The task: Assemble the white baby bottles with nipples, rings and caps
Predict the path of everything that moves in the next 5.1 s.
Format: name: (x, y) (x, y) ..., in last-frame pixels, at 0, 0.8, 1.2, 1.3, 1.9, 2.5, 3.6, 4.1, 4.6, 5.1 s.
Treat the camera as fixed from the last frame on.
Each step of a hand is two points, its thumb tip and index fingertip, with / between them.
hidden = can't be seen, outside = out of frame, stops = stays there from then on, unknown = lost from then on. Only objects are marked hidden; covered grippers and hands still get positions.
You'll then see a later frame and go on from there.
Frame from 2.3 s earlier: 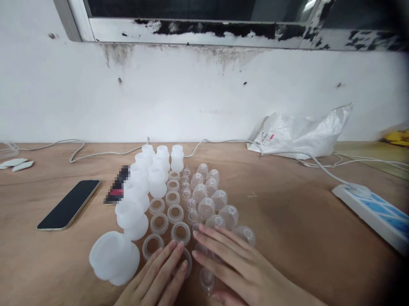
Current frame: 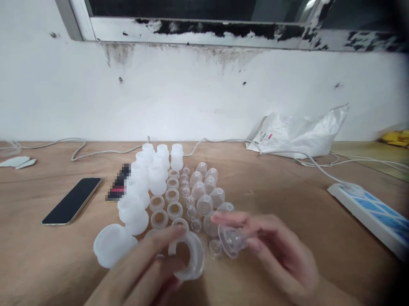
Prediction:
translucent screw ring: hidden (174, 164) (177, 166) (181, 171) (184, 176) (180, 172) (179, 179) (177, 179) stops
clear silicone nipple: (232, 239) (188, 166) (187, 170) (186, 174) (184, 176) (179, 170) (185, 178) stops
right hand: (243, 240)/(239, 240) (186, 173)/(184, 161) (191, 169)/(181, 165) (191, 170)/(182, 169) (189, 174)/(192, 169) (188, 172)/(178, 168) (190, 182)/(190, 189) (192, 182)/(191, 191) (192, 176)/(195, 185) (194, 180)/(196, 190)

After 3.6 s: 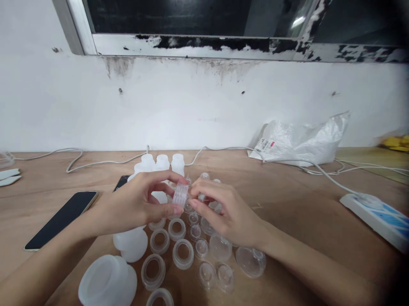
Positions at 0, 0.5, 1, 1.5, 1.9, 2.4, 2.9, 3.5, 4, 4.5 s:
clear silicone nipple: (188, 196) (187, 197) (187, 194) (187, 195) (185, 196) (190, 194) (191, 193) (193, 192) (194, 193) (198, 195)
left hand: (184, 209)/(187, 187) (183, 204)/(189, 189) (182, 199)/(187, 184) (181, 201)/(186, 185) (177, 192)/(191, 184) (185, 203)/(200, 190) (186, 202)/(196, 193) (180, 207)/(189, 182) (179, 200)/(186, 187) (177, 203)/(187, 187)
right hand: (194, 201)/(195, 210) (197, 202)/(196, 213) (197, 195)/(201, 206) (199, 200)/(202, 212) (193, 204)/(185, 189) (196, 194)/(195, 194) (192, 195)/(195, 193) (192, 202)/(192, 191) (182, 201)/(185, 181) (183, 204)/(190, 184)

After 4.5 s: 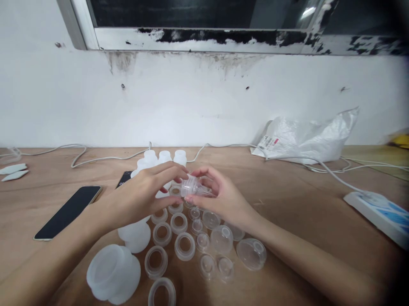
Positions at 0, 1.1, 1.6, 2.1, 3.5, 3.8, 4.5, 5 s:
translucent screw ring: (189, 188) (205, 188) (213, 196) (217, 175) (206, 193) (205, 195) stops
clear silicone nipple: (200, 190) (214, 191) (216, 196) (220, 176) (217, 191) (216, 193) stops
white baby bottle: (114, 275) (114, 275) (116, 231) (118, 185) (182, 203) stops
right hand: (186, 198)/(193, 179) (206, 198)/(208, 183) (216, 207)/(219, 189) (220, 191)/(224, 170) (212, 205)/(201, 184) (212, 205)/(198, 187) (208, 209)/(198, 186) (204, 204)/(203, 191)

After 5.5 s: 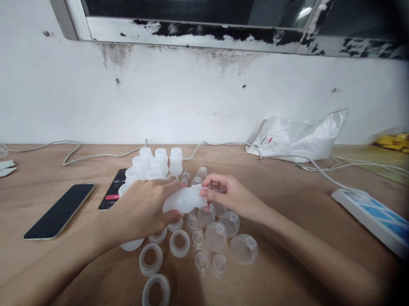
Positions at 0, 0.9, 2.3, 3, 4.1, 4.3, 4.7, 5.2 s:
right hand: (196, 195)/(202, 196) (201, 204)/(195, 183) (200, 199)/(195, 182) (202, 207)/(193, 182) (199, 204)/(198, 190) (198, 198)/(199, 196) (202, 209)/(194, 186) (199, 197)/(200, 192)

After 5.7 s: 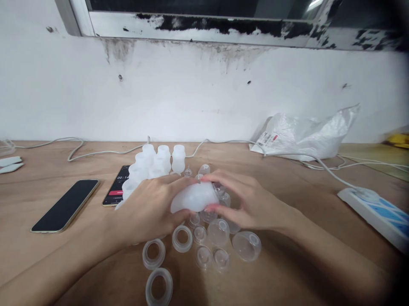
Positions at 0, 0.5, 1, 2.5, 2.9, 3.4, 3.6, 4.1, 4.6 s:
translucent screw ring: (210, 195) (209, 191) (209, 191) (194, 174) (194, 168) stops
clear silicone nipple: (219, 190) (219, 187) (221, 187) (202, 164) (203, 160) (206, 161) stops
white baby bottle: (187, 200) (189, 200) (191, 201) (175, 193) (175, 187) (171, 177) stops
clear dome cap: (247, 246) (247, 246) (247, 246) (223, 133) (211, 144) (208, 154) (208, 154) (205, 158) (204, 160)
left hand: (191, 208)/(200, 180) (192, 205)/(197, 182) (193, 207)/(197, 182) (186, 196)/(187, 179) (186, 189)/(185, 171) (181, 183)/(183, 167) (180, 181)/(183, 167) (180, 184)/(181, 170) (182, 185)/(180, 171)
right hand: (208, 207)/(200, 183) (205, 199)/(200, 182) (202, 197)/(202, 185) (227, 141)/(215, 128) (215, 152)/(203, 140) (211, 164)/(197, 150) (211, 165)/(196, 151) (209, 171)/(195, 155) (206, 176)/(193, 156)

